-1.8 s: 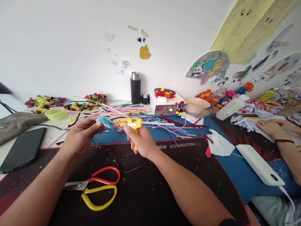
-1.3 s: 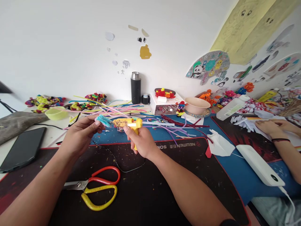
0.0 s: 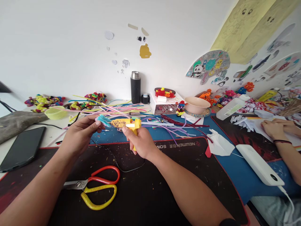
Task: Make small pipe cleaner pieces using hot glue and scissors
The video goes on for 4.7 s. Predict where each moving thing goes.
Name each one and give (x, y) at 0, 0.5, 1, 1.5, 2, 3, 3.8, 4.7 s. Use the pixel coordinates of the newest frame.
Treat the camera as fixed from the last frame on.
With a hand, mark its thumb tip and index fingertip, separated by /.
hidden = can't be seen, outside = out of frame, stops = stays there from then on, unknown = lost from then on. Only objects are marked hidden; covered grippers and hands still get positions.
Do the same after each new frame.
yellow hot glue gun: (130, 125) (130, 125) (131, 124) (131, 124) (131, 124) (130, 124) (128, 130) (135, 148)
blue and pink pipe cleaner craft piece: (103, 120) (101, 119) (101, 119) (103, 120) (102, 120) (100, 119) (92, 115) (98, 118)
left hand: (103, 122)/(102, 119) (101, 121)/(99, 118) (101, 121)/(99, 117) (102, 122)/(101, 118) (102, 121)/(100, 119) (99, 121)/(98, 118) (89, 116)/(89, 116) (94, 119)/(97, 118)
right hand: (122, 127)/(129, 142) (121, 128)/(129, 143) (122, 126)/(127, 140) (122, 127)/(126, 140) (122, 126)/(130, 142) (122, 127)/(130, 142) (123, 129)/(123, 143) (136, 141)/(127, 154)

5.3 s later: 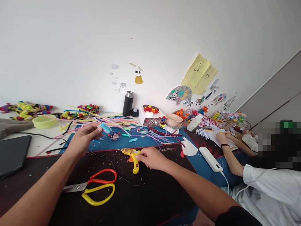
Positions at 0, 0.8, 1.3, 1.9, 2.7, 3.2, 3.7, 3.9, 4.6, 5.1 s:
blue and pink pipe cleaner craft piece: (105, 128) (113, 133) (114, 135) (118, 137) stops
short teal pipe cleaner piece: (134, 140) (129, 138) (119, 129) (120, 134) (120, 135) (121, 134) hidden hidden hidden hidden
left hand: (105, 128)/(103, 128) (113, 133)/(110, 135) (115, 134)/(111, 135) (119, 137)/(115, 137) (121, 137)/(117, 136) (121, 137)/(117, 135) (121, 136)/(118, 133) (121, 136)/(119, 134) (119, 134)/(116, 134) (122, 133)/(118, 135)
right hand: (135, 157)/(140, 163) (131, 139)/(131, 139) (120, 131)/(120, 133) (120, 135)/(121, 136) (120, 136)/(122, 137) (121, 135)/(123, 137) (120, 134)/(121, 139) stops

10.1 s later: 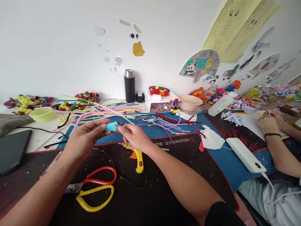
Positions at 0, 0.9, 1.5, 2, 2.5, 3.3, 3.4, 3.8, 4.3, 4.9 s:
left hand: (109, 125)/(108, 122) (106, 120)/(109, 119) (112, 128)/(110, 130) (112, 127)/(114, 126) (112, 130)/(112, 126) (112, 127)/(115, 126) (112, 128)/(115, 125) (110, 128)/(113, 127) (112, 128)/(113, 129) (110, 128)/(114, 126)
right hand: (118, 127)/(118, 135) (116, 127)/(121, 133) (113, 132)/(120, 136) (112, 134)/(115, 134) (114, 131)/(116, 136) (114, 132)/(117, 136) (115, 132)/(117, 136) (114, 131)/(117, 135) (110, 134)/(115, 134) (117, 125)/(123, 136)

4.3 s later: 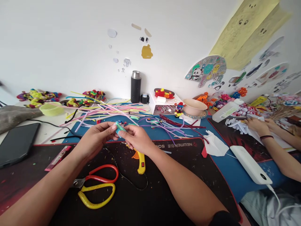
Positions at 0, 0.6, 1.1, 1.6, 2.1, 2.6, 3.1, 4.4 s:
blue and pink pipe cleaner craft piece: (119, 128) (120, 128) (119, 128) (119, 129) (113, 123) (119, 127) (118, 131) (121, 136)
left hand: (118, 127)/(118, 127) (116, 126)/(119, 125) (116, 127)/(117, 125) (116, 126)/(120, 125) (111, 123)/(109, 125) (117, 127)/(117, 125) (120, 129)/(120, 128) (124, 131)/(119, 134)
right hand: (115, 132)/(119, 133) (123, 124)/(127, 136) (122, 124)/(125, 137) (121, 125)/(124, 136) (124, 121)/(124, 131) (116, 132)/(118, 132) (113, 138)/(116, 127) (115, 139)/(118, 137)

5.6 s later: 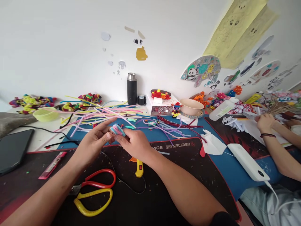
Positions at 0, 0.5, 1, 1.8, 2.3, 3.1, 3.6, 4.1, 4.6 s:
blue and pink pipe cleaner craft piece: (117, 131) (117, 133) (114, 130) (118, 131) (111, 130) (113, 129) (111, 131) (98, 121) (96, 121)
left hand: (115, 131)/(118, 120) (118, 132)/(116, 131) (113, 130)/(114, 127) (119, 137)/(118, 130) (109, 131)/(112, 124) (112, 132)/(111, 127) (108, 133)/(110, 126) (94, 120)/(94, 122) (93, 120)/(93, 125)
right hand: (113, 136)/(123, 142) (112, 140)/(121, 140) (111, 136)/(115, 137) (111, 139)/(115, 138) (110, 140)/(115, 137) (111, 136)/(114, 137) (111, 135)/(114, 143) (133, 114)/(132, 125) (125, 133)/(129, 141)

